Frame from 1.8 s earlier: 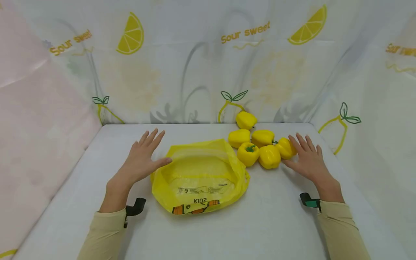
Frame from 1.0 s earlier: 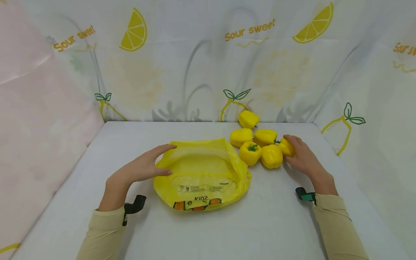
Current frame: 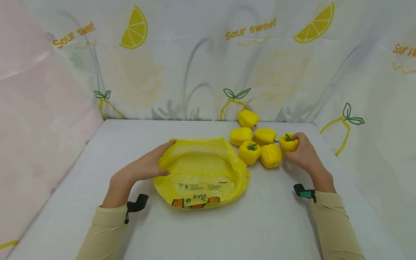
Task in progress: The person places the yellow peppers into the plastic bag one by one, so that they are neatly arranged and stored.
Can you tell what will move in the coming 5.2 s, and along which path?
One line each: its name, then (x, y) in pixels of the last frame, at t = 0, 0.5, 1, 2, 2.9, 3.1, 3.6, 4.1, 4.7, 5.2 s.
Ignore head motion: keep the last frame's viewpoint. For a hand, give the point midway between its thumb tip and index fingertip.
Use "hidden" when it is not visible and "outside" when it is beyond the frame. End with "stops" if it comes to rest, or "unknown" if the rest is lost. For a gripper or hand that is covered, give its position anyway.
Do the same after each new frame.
yellow bell pepper: (289, 143) (286, 136) (263, 135) (195, 158) (183, 157) stops
right hand: (287, 146) (285, 139) (263, 142) (196, 165) (183, 160) (186, 158) (199, 146) (223, 135) (245, 148) (243, 150)

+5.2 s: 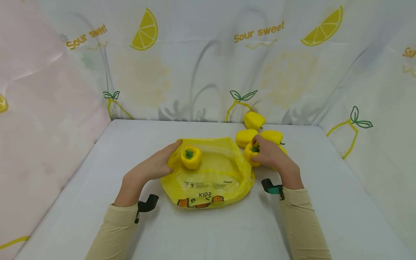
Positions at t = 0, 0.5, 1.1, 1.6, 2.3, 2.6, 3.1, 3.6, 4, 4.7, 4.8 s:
yellow bell pepper: (253, 154) (254, 146) (240, 141) (219, 151) (212, 157) stops
right hand: (249, 151) (252, 144) (236, 143) (215, 154) (208, 157) (208, 155) (221, 141) (237, 135) (243, 140) stops

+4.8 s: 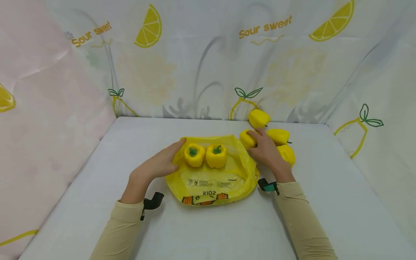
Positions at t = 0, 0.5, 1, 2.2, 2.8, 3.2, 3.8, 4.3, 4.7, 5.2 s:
yellow bell pepper: (248, 139) (251, 131) (240, 135) (235, 153) stops
right hand: (246, 141) (250, 131) (240, 135) (233, 149) (232, 150) (232, 151) (232, 151) (252, 141) (270, 148) (277, 149)

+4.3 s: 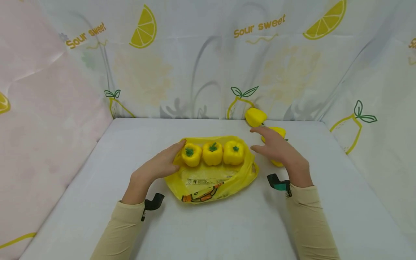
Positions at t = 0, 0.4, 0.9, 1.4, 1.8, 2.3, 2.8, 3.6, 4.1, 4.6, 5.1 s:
yellow bell pepper: (278, 160) (277, 155) (278, 155) (275, 157) (273, 158) (265, 144) (242, 145) (203, 178) (211, 182) (198, 175) (187, 173)
right hand: (248, 139) (266, 146) (273, 147) (266, 151) (265, 154) (259, 140) (234, 144) (196, 177) (208, 180) (194, 177) (192, 183)

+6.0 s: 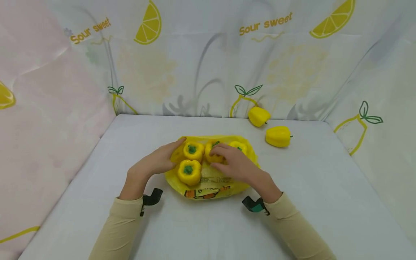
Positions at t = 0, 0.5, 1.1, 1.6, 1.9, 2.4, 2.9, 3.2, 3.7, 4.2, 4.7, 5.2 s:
yellow bell pepper: (278, 136) (278, 136) (274, 135) (276, 136) (275, 135) (275, 135) (268, 127) (258, 127) (239, 136) (217, 160) (212, 169) (212, 169)
right hand: (207, 162) (234, 138) (271, 132) (277, 136) (276, 136) (275, 135) (271, 126) (260, 125) (240, 134) (214, 157) (208, 169) (211, 169)

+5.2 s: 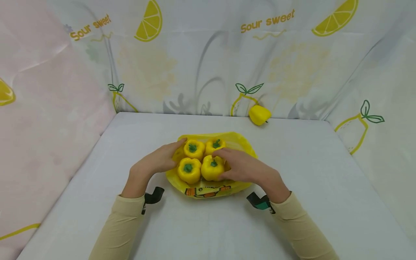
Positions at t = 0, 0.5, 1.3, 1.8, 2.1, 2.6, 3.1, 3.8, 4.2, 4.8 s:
yellow bell pepper: hidden (232, 167) (232, 165) (237, 151) stops
yellow bell pepper: (213, 168) (213, 171) (213, 171) (213, 171) (213, 171) (213, 171) (213, 179) (213, 172) stops
right hand: (212, 167) (227, 166) (230, 164) (237, 148) (237, 147) (227, 152) (208, 175) (208, 160) (219, 148) (254, 118)

